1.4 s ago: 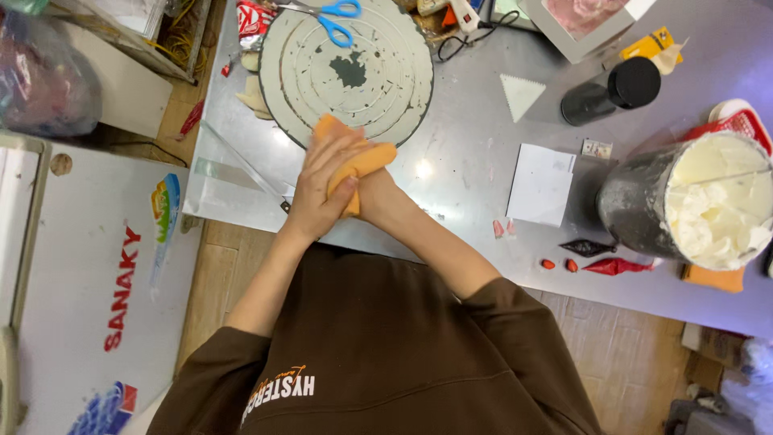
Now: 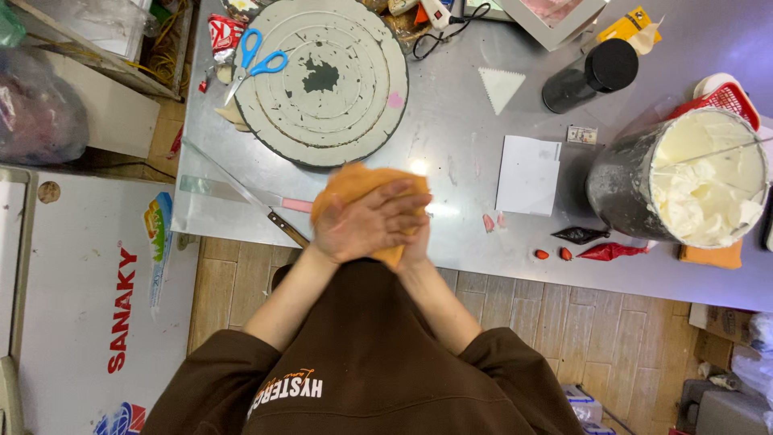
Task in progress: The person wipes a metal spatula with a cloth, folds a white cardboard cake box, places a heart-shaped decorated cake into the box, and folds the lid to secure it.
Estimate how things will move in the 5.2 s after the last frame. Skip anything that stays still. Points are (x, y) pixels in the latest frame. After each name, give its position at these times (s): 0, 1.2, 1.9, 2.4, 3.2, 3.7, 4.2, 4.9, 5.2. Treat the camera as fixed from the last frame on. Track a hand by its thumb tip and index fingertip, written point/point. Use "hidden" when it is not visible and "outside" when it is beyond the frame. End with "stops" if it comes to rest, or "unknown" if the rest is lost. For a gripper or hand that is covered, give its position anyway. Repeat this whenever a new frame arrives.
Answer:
orange cloth: (372, 203) (394, 200) (339, 225) (339, 234) (399, 204) (405, 204) (410, 225) (383, 179) (352, 169)
clear plastic sheet: hidden hidden hidden hidden (501, 194) (429, 184) (520, 174) (454, 233) (510, 215)
left hand: (335, 191)/(404, 183) (402, 221)/(393, 165) (286, 208)/(336, 189) (291, 219)/(334, 201) (356, 191)/(396, 190) (415, 214)/(404, 185) (411, 236)/(409, 202) (387, 180)/(360, 152) (332, 163)/(330, 136)
right hand: (428, 201)/(397, 178) (401, 204)/(391, 177) (511, 219)/(529, 232) (513, 198)/(535, 211) (485, 206)/(483, 204) (437, 199)/(437, 216) (553, 184)/(527, 188) (432, 242)/(429, 253) (482, 243)/(479, 254)

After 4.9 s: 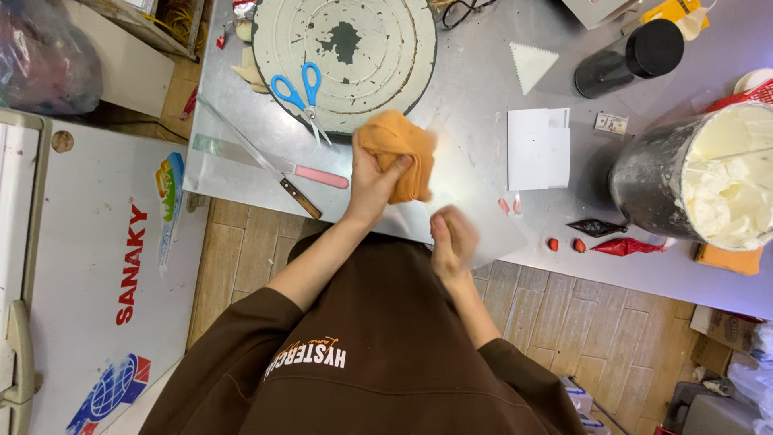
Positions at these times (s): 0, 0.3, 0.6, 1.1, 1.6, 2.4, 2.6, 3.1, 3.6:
orange cloth: (399, 155) (367, 141) (411, 176) (332, 138) (396, 154) (370, 118) (371, 141) (393, 176) (373, 193)
clear plastic sheet: (466, 215) (527, 200) (462, 178) (535, 204) (420, 218) (426, 252) (512, 254) hidden hidden
left hand: (402, 155)/(377, 125) (348, 133)/(347, 106) (424, 187)/(398, 149) (305, 126)/(328, 110) (413, 167)/(383, 124) (360, 114)/(354, 97) (351, 135)/(387, 125) (350, 145)/(404, 152) (333, 166)/(381, 167)
right hand: (443, 223)/(439, 234) (495, 226)/(491, 238) (437, 199)/(431, 207) (529, 220)/(542, 217) (430, 184)/(438, 181) (437, 225)/(443, 222) (547, 248)/(541, 245) (612, 277)/(622, 275) (579, 282)/(588, 280)

